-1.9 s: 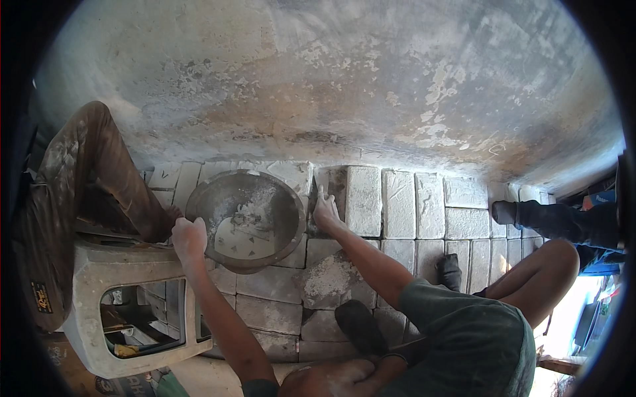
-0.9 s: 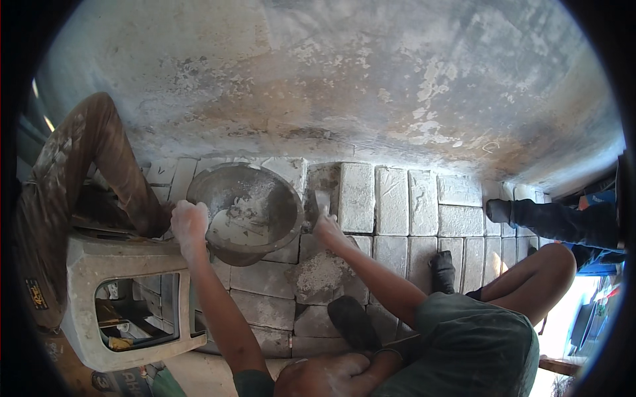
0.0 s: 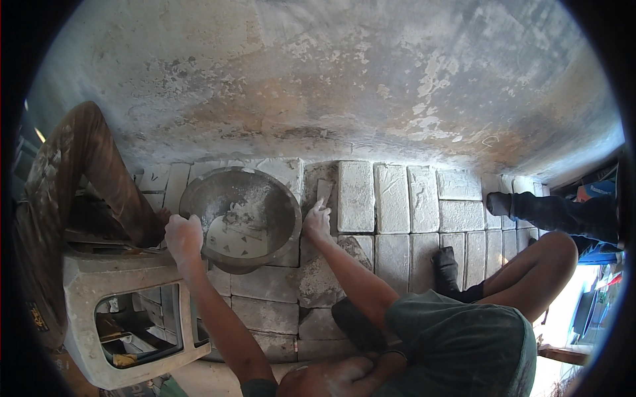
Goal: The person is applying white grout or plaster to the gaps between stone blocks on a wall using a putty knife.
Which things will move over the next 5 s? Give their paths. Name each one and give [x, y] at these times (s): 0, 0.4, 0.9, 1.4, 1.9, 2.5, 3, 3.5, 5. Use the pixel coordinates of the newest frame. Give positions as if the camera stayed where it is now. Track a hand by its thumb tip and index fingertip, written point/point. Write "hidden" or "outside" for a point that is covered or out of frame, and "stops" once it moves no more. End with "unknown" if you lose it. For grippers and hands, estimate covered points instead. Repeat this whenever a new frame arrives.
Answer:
round dark plastic basin: [240, 218] [239, 218] [236, 220] [239, 218] [238, 217] [237, 221] [237, 219] [239, 218] [227, 256]
metal putty knife: [322, 198] [328, 189] [326, 186] [319, 178] [273, 194] [321, 190] [325, 182] [315, 174] [294, 201]
left hand: [190, 218]/[182, 224] [190, 218]/[180, 222] [187, 222]/[178, 229] [189, 217]/[182, 223] [189, 218]/[183, 222] [186, 223]/[179, 228] [186, 221]/[179, 228] [188, 217]/[181, 223] [187, 287]/[179, 291]
right hand: [313, 213]/[325, 198] [319, 202]/[332, 184] [320, 204]/[331, 183] [319, 203]/[326, 178] [299, 218]/[284, 192] [316, 211]/[320, 193] [321, 203]/[330, 183] [320, 201]/[321, 172] [294, 226]/[300, 203]

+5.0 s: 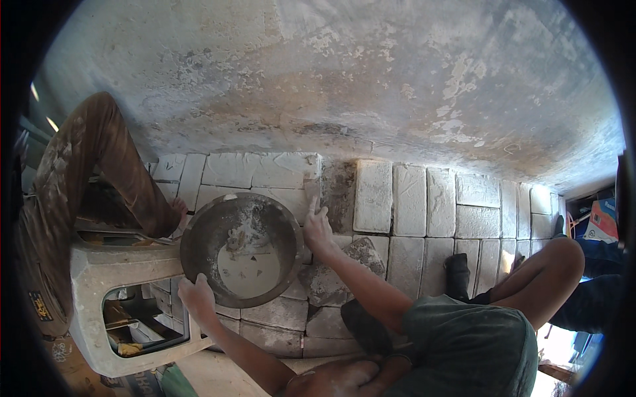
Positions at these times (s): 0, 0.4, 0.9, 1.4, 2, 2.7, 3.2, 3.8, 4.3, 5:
round dark plastic basin: [241, 249] [241, 249] [247, 239] [245, 232] [247, 234] [245, 233] [253, 227] [241, 236] [243, 236] [238, 250]
metal putty knife: [313, 196] [312, 172] [320, 166] [274, 199] [311, 169] [292, 171] [317, 175] [307, 164] [281, 192] [280, 169]
left hand: [199, 278]/[191, 281] [200, 275]/[191, 280] [201, 256]/[194, 261] [195, 235]/[188, 235] [197, 237]/[191, 240] [195, 238]/[188, 237] [196, 240]/[190, 242] [193, 252]/[187, 255] [192, 239]/[185, 239] [196, 277]/[190, 281]
right hand: [312, 221]/[319, 198] [307, 191]/[317, 171] [318, 190]/[326, 166] [305, 223]/[287, 196] [305, 185]/[313, 164] [312, 204]/[303, 172] [310, 200]/[313, 178] [304, 185]/[310, 164] [307, 215]/[289, 191] [278, 187]/[284, 166]

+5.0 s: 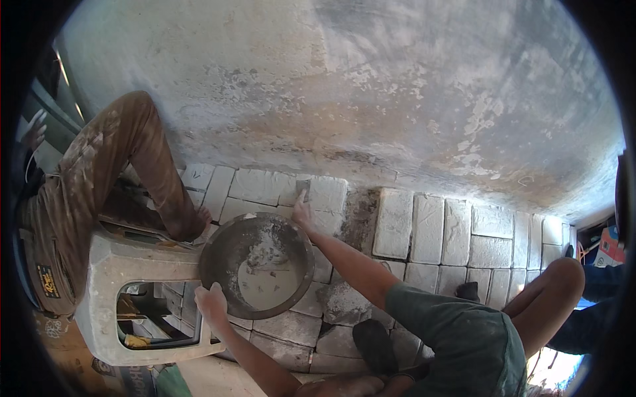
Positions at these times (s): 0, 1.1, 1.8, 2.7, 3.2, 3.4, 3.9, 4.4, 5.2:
round dark plastic basin: [256, 265] [258, 292] [256, 292] [251, 280] [249, 279] [256, 269] [257, 269] [254, 272] [253, 273]
metal putty knife: [302, 193] [287, 213] [289, 194] [302, 208] [294, 197] [292, 221] [319, 195] [313, 207] [298, 221]
left hand: [213, 285]/[205, 289] [223, 321]/[211, 317] [219, 316]/[207, 315] [206, 286]/[200, 287] [201, 285]/[197, 287] [204, 275]/[200, 277] [202, 281]/[196, 283] [204, 276]/[199, 278] [201, 281]/[197, 282]
right hand: [299, 210]/[305, 190] [283, 225]/[286, 220] [289, 203]/[294, 198] [306, 210]/[305, 212] [300, 206]/[301, 205] [308, 228]/[308, 220] [308, 202]/[309, 205] [320, 228]/[320, 217] [316, 229]/[315, 220]

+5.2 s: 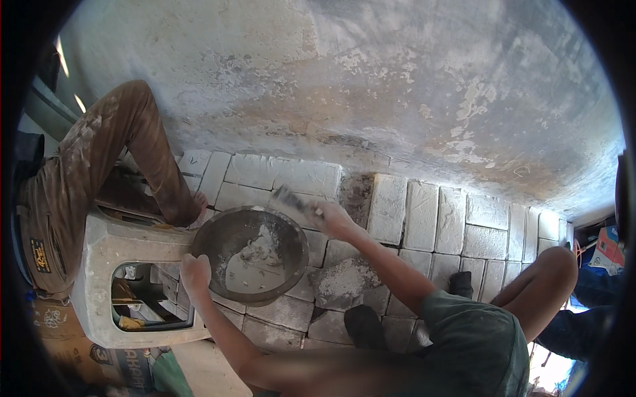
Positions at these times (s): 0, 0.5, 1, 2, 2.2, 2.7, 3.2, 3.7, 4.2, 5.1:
round dark plastic basin: [249, 254] [259, 249] [249, 258] [253, 254] [245, 261] [253, 260] [251, 273] [245, 270] [247, 264] [248, 263]
metal putty knife: [296, 203] [307, 175] [296, 174] [310, 178] [296, 182] [310, 199] [271, 180] [264, 175] [275, 194] [276, 177]
left hand: [198, 260]/[194, 262] [206, 259]/[200, 261] [199, 268]/[193, 270] [204, 262]/[197, 265] [200, 268]/[194, 270] [205, 272]/[198, 274] [211, 289]/[200, 291] [202, 283]/[194, 287] [201, 280]/[196, 284] [201, 272]/[196, 276]
right hand: [313, 211]/[313, 202] [298, 185]/[298, 188] [297, 186]/[298, 183] [306, 182]/[309, 180] [305, 198]/[306, 191] [313, 206]/[312, 209] [269, 179]/[275, 180] [268, 187]/[270, 182] [274, 197]/[274, 201] [280, 189]/[281, 180]

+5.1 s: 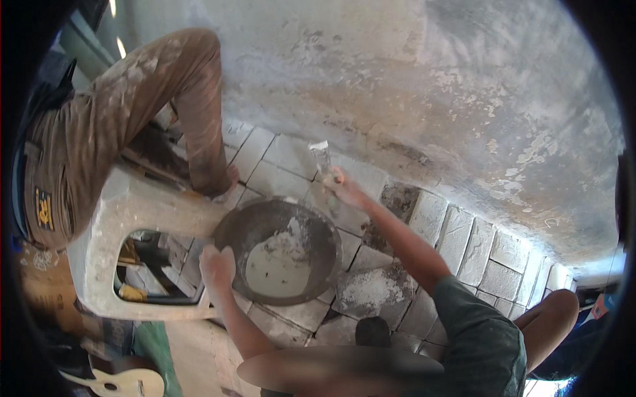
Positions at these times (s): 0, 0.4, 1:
round dark plastic basin: [277, 250] [281, 246] [272, 292]
metal putty knife: [324, 167] [339, 196] [325, 259]
left hand: [224, 250]/[216, 252] [228, 245]/[220, 245] [222, 295]/[206, 293]
right hand: [326, 181]/[328, 171] [353, 211]/[354, 201] [329, 265]/[334, 261]

